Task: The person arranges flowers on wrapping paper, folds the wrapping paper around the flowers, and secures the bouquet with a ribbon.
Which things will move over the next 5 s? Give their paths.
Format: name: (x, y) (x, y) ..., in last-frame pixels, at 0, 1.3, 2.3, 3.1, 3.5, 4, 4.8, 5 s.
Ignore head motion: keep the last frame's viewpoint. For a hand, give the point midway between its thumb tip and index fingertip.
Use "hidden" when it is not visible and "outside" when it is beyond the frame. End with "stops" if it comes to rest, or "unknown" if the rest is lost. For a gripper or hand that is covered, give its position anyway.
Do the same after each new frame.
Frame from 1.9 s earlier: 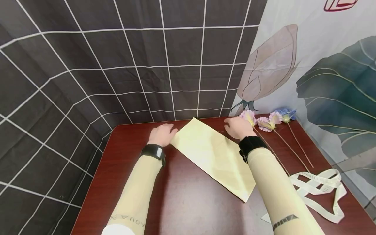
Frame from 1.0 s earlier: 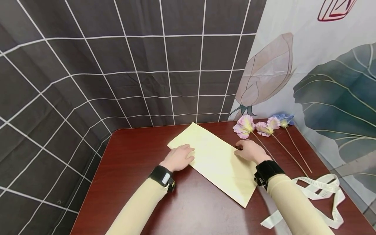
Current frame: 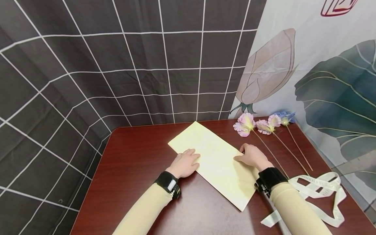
green and yellow wrapping paper: (216, 163) (215, 164) (213, 170) (212, 169) (212, 167) (212, 166) (210, 170) (206, 172)
left hand: (202, 160) (213, 154) (223, 155) (217, 154) (214, 153) (210, 154) (189, 172) (181, 182)
right hand: (241, 156) (241, 157) (230, 163) (227, 159) (228, 161) (228, 169) (232, 166) (233, 167)

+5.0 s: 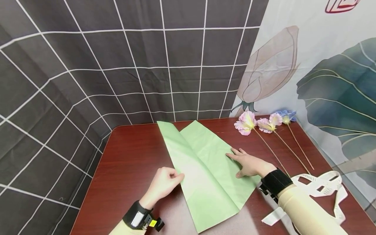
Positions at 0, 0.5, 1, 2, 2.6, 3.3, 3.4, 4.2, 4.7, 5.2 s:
green and yellow wrapping paper: (207, 171) (201, 175) (199, 177) (200, 177) stops
left hand: (182, 181) (169, 198) (157, 204) (173, 167) (173, 175) unknown
right hand: (234, 166) (234, 165) (234, 165) (236, 166) (241, 169) (242, 170) (242, 170) (250, 155) (274, 147) (279, 156)

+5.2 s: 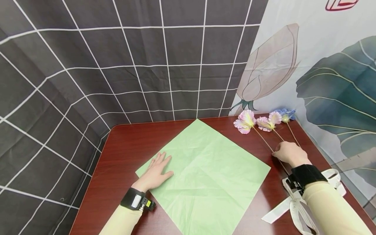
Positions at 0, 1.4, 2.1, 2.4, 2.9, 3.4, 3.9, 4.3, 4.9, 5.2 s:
pink flower with stem: (248, 123) (245, 121) (234, 117) (226, 118) (217, 119) (210, 119) (205, 121) (202, 120) stops
right hand: (279, 154) (265, 154) (249, 152) (241, 155) (232, 157) (224, 157) (217, 155) (212, 154) (208, 153) (208, 154)

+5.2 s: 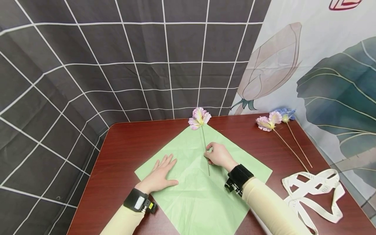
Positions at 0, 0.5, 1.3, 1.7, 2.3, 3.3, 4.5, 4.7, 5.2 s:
right hand: (208, 153) (208, 154) (211, 154) (216, 150) (218, 146) (217, 141) (226, 142) (239, 143) (235, 150)

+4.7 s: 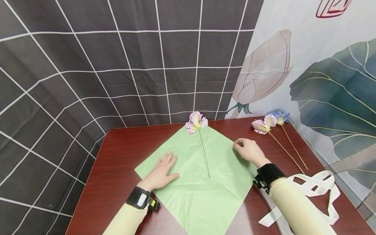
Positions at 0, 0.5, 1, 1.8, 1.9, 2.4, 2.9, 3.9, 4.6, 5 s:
pink flower with stem: (266, 127) (266, 127) (266, 127) (266, 127) (266, 127) (266, 127) (266, 127) (265, 127) (263, 123) (248, 114)
right hand: (235, 146) (231, 154) (231, 151) (233, 151) (233, 151) (244, 146) (271, 144) (289, 151) (279, 147) (253, 142)

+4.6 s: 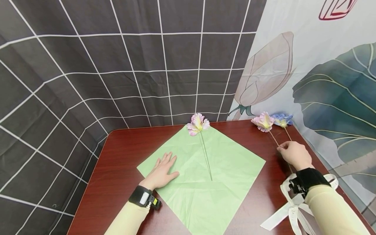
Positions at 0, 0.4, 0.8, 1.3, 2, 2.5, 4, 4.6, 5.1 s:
pink flower with stem: (265, 125) (250, 116) (225, 117) (211, 120) (211, 121) (208, 124) stops
right hand: (281, 149) (254, 144) (231, 145) (218, 147) (213, 148) (211, 150) (205, 153) (212, 149) (255, 139)

